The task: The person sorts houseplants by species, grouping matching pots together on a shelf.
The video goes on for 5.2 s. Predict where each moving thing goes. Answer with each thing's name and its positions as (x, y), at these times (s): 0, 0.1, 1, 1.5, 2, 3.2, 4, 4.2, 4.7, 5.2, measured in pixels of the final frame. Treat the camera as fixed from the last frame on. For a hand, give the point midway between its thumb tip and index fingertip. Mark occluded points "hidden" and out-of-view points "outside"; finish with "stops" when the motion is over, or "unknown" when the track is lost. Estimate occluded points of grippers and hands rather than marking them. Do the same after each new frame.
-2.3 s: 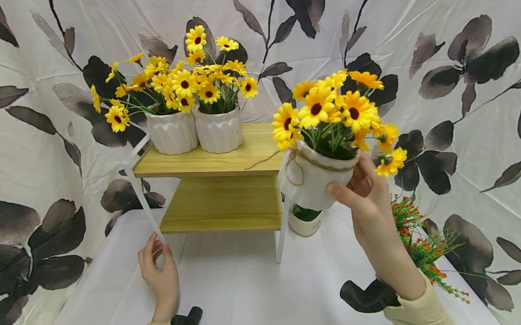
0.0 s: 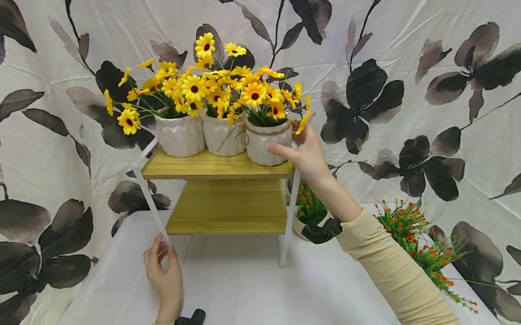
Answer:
right hand: (271, 130) (271, 130) (288, 139) (302, 164) (317, 200) (312, 224) (302, 219) (304, 219) (311, 221) (309, 222)

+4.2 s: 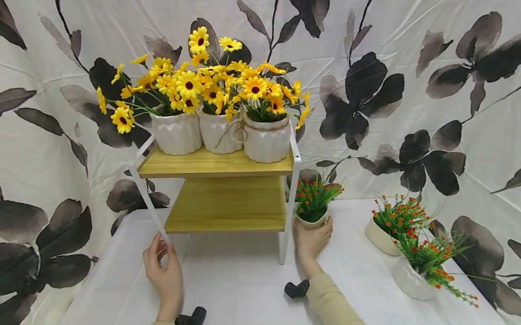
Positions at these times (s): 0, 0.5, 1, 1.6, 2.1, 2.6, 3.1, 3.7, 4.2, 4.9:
red-flowered plant in cream oval pot: (312, 210) (317, 211) (318, 211) (318, 212) (320, 213) (324, 219) (333, 230) (337, 250) (313, 261) (242, 242)
right hand: (304, 216) (310, 218) (309, 218) (310, 218) (314, 221) (319, 227) (327, 237) (332, 260) (303, 267) (244, 249)

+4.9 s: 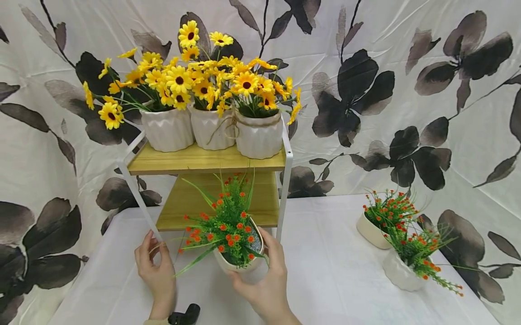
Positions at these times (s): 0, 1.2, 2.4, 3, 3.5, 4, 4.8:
red-flowered plant in cream oval pot: (234, 237) (198, 201) (185, 186) (178, 187) (175, 191) stops
right hand: (237, 246) (199, 209) (184, 188) (176, 188) (178, 191) (178, 191) (190, 208)

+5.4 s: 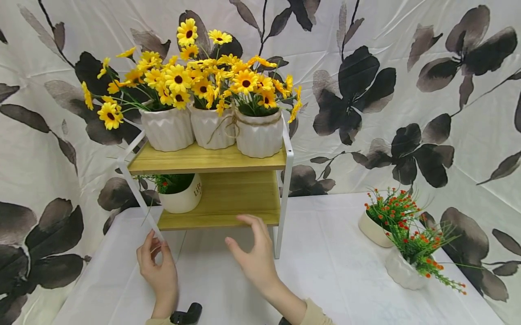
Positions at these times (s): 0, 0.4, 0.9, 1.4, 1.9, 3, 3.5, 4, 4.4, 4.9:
red-flowered plant in white ribbed pot: (411, 258) (411, 258) (411, 258) (411, 258) (411, 258) (413, 259) (412, 258) (413, 258) (409, 263) (393, 261)
right hand: (224, 226) (258, 234) (294, 242) (333, 250) (376, 261) (409, 270) (405, 266) (402, 262) (403, 272) (387, 271)

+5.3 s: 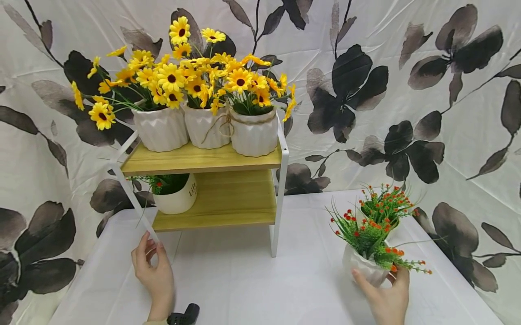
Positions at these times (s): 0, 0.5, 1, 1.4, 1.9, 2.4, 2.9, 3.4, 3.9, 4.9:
red-flowered plant in white ribbed pot: (368, 253) (336, 248) (299, 244) (266, 238) (234, 223) (226, 204) (219, 196) (217, 189) (214, 186) (212, 186)
right hand: (363, 259) (334, 255) (297, 250) (264, 243) (237, 230) (225, 212) (217, 202) (215, 191) (212, 186) (216, 186)

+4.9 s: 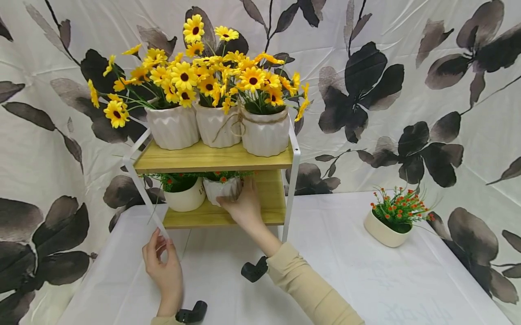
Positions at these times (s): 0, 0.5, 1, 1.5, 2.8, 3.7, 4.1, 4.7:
right hand: (225, 185) (225, 186) (232, 195) (239, 211) (317, 234) (368, 239) (388, 238) (398, 230)

